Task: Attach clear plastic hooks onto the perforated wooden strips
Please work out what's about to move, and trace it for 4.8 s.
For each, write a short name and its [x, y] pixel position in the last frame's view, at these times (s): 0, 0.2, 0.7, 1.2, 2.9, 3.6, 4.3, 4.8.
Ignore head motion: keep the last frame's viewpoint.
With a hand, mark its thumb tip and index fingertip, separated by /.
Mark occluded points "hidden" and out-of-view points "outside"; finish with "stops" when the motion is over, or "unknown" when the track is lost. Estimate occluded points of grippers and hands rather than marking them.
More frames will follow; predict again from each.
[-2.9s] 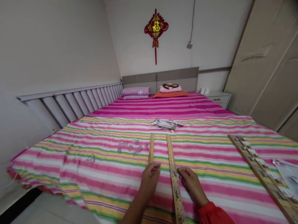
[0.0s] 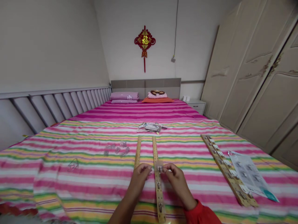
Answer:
clear plastic hook: [158, 168] [159, 163] [157, 155] [156, 158] [156, 158] [156, 155] stops
left hand: [153, 165]/[152, 169] [156, 165]/[155, 164] [155, 155]/[154, 155] [154, 157]/[154, 156] [153, 157]/[153, 157] [146, 156]/[146, 155] [106, 154]/[105, 159] [110, 159]/[109, 161]
right hand: [162, 167]/[163, 170] [162, 164]/[162, 166] [159, 155]/[160, 156] [158, 155]/[159, 156] [157, 154]/[159, 156] [161, 154]/[162, 159] stops

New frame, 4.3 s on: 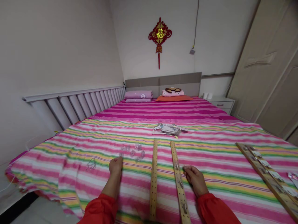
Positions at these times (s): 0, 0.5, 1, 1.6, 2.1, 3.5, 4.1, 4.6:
clear plastic hook: [121, 156] [126, 161] [164, 193] outside outside [179, 161] [175, 155] [175, 155]
left hand: [121, 157]/[120, 162] [125, 165]/[124, 166] [151, 198]/[158, 196] outside outside [178, 160]/[175, 160] [173, 155]/[172, 154] [173, 154]/[172, 154]
right hand: [183, 165]/[185, 170] [184, 166]/[185, 170] [189, 178]/[188, 182] [212, 221]/outside outside [184, 161]/[184, 162] [177, 152]/[179, 154] [177, 153]/[179, 155]

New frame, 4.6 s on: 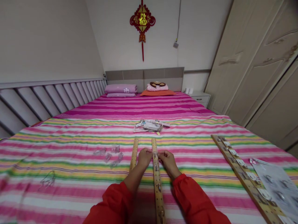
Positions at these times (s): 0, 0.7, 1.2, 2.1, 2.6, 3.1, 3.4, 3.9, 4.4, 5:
clear plastic hook: [114, 164] [114, 164] [114, 164] [111, 166] [111, 169] [108, 176] [111, 202] outside outside outside
left hand: [154, 154]/[153, 154] [154, 155]/[152, 156] [136, 160]/[136, 158] [112, 167]/[113, 168] [108, 173]/[108, 174] [102, 183]/[104, 179] [99, 208]/[104, 202] outside outside/[140, 216] [146, 221]/[144, 219]
right hand: [157, 153]/[159, 154] [156, 154]/[159, 155] [163, 161]/[164, 164] [169, 176]/[169, 177] [169, 177]/[169, 178] [137, 172]/[139, 174] [126, 193]/[130, 201] outside outside [155, 221]/outside

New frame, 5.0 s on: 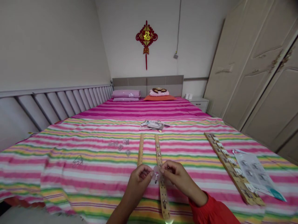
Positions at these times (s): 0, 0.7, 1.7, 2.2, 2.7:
clear plastic hook: [156, 174] [159, 155] [158, 137] stops
left hand: [154, 172]/[152, 174] [157, 154]/[156, 157] [156, 138]/[155, 138] unknown
right hand: [160, 169]/[164, 174] [163, 155]/[163, 159] [160, 137]/[161, 139] stops

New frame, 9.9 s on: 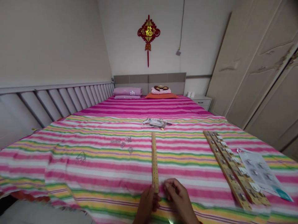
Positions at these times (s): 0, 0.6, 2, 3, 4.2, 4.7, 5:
clear plastic hook: [130, 150] [130, 150] [132, 148] [159, 168] [158, 181] [156, 187] [155, 187]
left hand: [154, 183]/[158, 195] [135, 153]/[132, 154] [130, 147]/[130, 150] [156, 169]/[155, 171] [150, 181]/[150, 183] [152, 182]/[152, 187] [153, 181]/[152, 188]
right hand: [166, 183]/[165, 186] [162, 170]/[162, 173] [162, 170]/[162, 173] [162, 170]/[161, 173] [161, 180]/[162, 186] [158, 184]/[160, 188] [158, 184]/[160, 188]

